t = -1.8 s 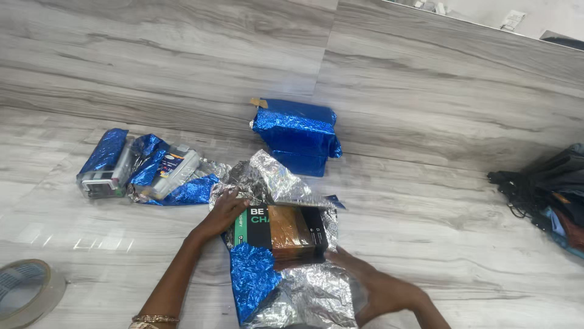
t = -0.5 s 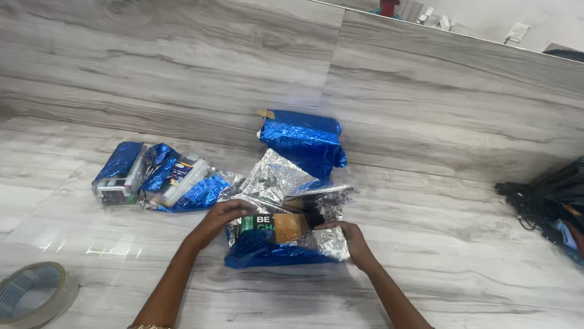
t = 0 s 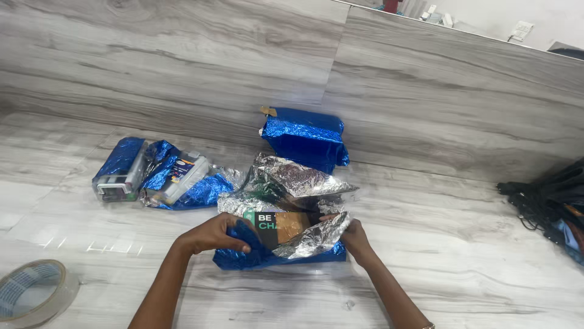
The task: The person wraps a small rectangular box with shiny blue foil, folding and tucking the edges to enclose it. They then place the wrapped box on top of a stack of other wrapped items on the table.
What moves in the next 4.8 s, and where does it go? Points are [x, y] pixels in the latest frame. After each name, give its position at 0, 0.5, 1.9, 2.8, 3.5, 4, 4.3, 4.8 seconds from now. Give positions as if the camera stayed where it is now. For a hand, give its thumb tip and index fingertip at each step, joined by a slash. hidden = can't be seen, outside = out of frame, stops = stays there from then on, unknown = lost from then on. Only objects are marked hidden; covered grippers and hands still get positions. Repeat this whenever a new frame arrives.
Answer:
shiny blue foil wrap with silver lining: [285, 228] [285, 226] [285, 234] [285, 237] [284, 241] [281, 243] stops
left hand: [249, 251]/[255, 237] [234, 203]/[237, 202] [233, 208]/[229, 209] [231, 209]/[232, 207] [230, 211]/[226, 212] [222, 206]/[222, 209] [189, 201]/[186, 213] [287, 254]/[279, 227]
right hand: [329, 229]/[323, 220] [330, 224]/[327, 218] [325, 216]/[326, 205] [325, 224]/[320, 215] [317, 225]/[315, 218] [307, 229]/[310, 221] [305, 228]/[309, 229] [305, 235]/[305, 226]

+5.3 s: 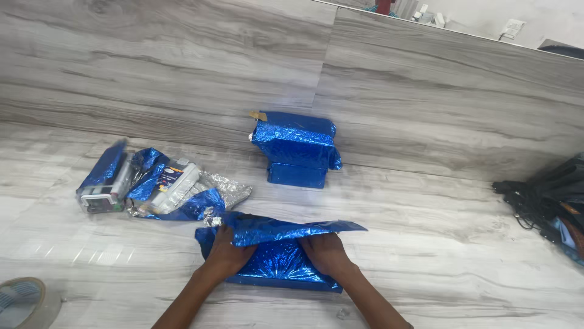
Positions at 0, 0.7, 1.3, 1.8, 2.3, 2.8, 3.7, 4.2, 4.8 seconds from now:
left hand: [255, 242]/[254, 224] [247, 227]/[249, 223] [250, 222]/[249, 225] [251, 222]/[248, 225] [250, 224]/[231, 208] [248, 222]/[251, 193] [231, 234]/[234, 229] [217, 273]/[224, 269] [282, 241]/[291, 227]
right hand: [302, 239]/[303, 232] [300, 244]/[307, 238] [311, 233]/[327, 187] [303, 247]/[302, 243] [292, 282]/[288, 276] [292, 290]/[289, 282] [296, 283]/[298, 266] [308, 280]/[300, 269] [309, 276]/[299, 267]

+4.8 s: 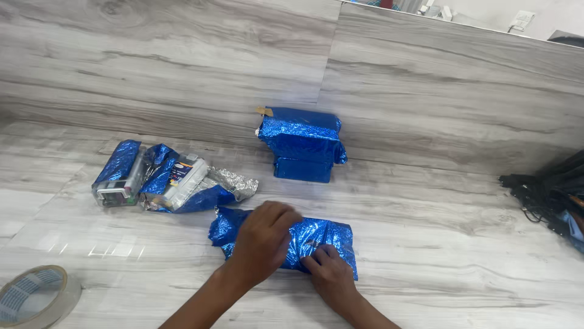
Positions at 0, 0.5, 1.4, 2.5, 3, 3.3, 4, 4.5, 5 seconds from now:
shiny blue foil wrap with silver lining: [286, 242] [284, 235] [290, 230] [293, 226] [294, 218] stops
left hand: [288, 233]/[296, 219] [272, 263]/[274, 220] [264, 266]/[272, 257] [289, 248]/[287, 213] [293, 244]/[303, 211] [291, 236]/[311, 219] stops
right hand: [314, 269]/[304, 260] [310, 260]/[307, 250] [314, 260]/[312, 256] [310, 251]/[312, 238] [318, 240]/[321, 232] [329, 247]/[325, 242] [317, 215]/[312, 210] [320, 211]/[316, 207] [324, 210]/[323, 207]

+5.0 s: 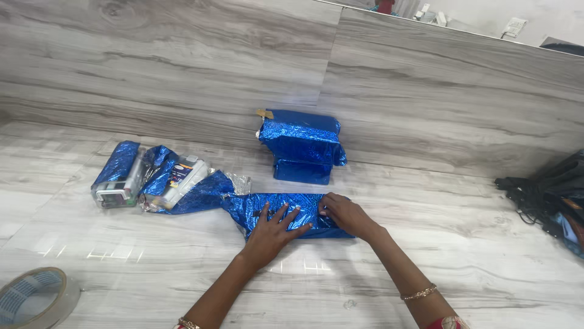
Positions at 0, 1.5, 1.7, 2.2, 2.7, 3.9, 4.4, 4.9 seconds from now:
shiny blue foil wrap with silver lining: [291, 216] [292, 214] [290, 213] [291, 213] [287, 212] [298, 213] [295, 205] [296, 201]
left hand: [290, 235]/[312, 224] [290, 237]/[306, 214] [292, 236]/[305, 211] [292, 236]/[303, 212] [291, 235]/[302, 215] [283, 220]/[301, 208] [285, 204]/[304, 194] [290, 202]/[305, 190]
right hand: [323, 211]/[322, 209] [321, 237]/[325, 212] [320, 234]/[324, 210] [322, 240]/[322, 218] [321, 237]/[317, 190] [325, 220]/[316, 190] [322, 205]/[328, 160] [316, 202]/[319, 187]

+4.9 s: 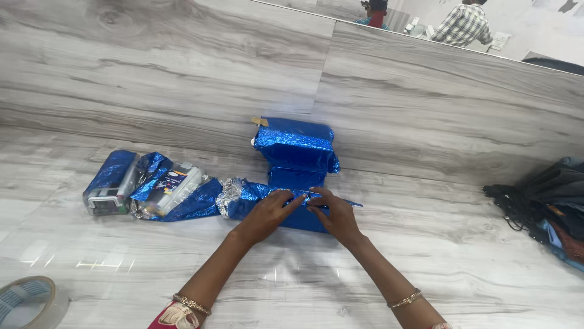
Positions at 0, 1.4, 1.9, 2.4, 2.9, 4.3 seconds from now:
left hand: [283, 208]/[298, 196] [290, 207]/[296, 199] [290, 206]/[296, 199] [288, 205]/[295, 198] [290, 205]/[296, 199] [294, 214]/[297, 210]
right hand: [309, 208]/[312, 193] [307, 196]/[308, 192] [306, 199]/[307, 193] [305, 205]/[306, 198] [303, 201]/[303, 194] [298, 196]/[302, 192]

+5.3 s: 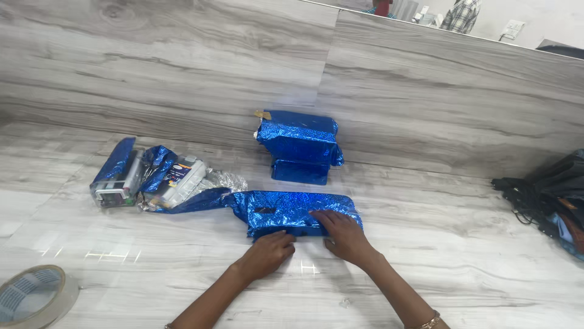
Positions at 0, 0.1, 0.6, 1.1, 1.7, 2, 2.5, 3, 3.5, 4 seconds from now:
shiny blue foil wrap with silver lining: [297, 213] [296, 213] [293, 215] [306, 212] [308, 217] stops
left hand: [287, 252]/[289, 250] [286, 252]/[289, 250] [264, 222]/[259, 212] [275, 225]/[267, 203] [293, 253]/[280, 237] [288, 261]/[289, 245] [282, 259]/[283, 257] stops
right hand: [327, 240]/[312, 212] [329, 239]/[314, 213] [307, 227]/[304, 216] [322, 220]/[318, 209] [297, 249]/[299, 233] [299, 250]/[298, 236] [297, 244]/[297, 239] [296, 243]/[295, 238] [312, 223]/[313, 222] [326, 215]/[324, 215]

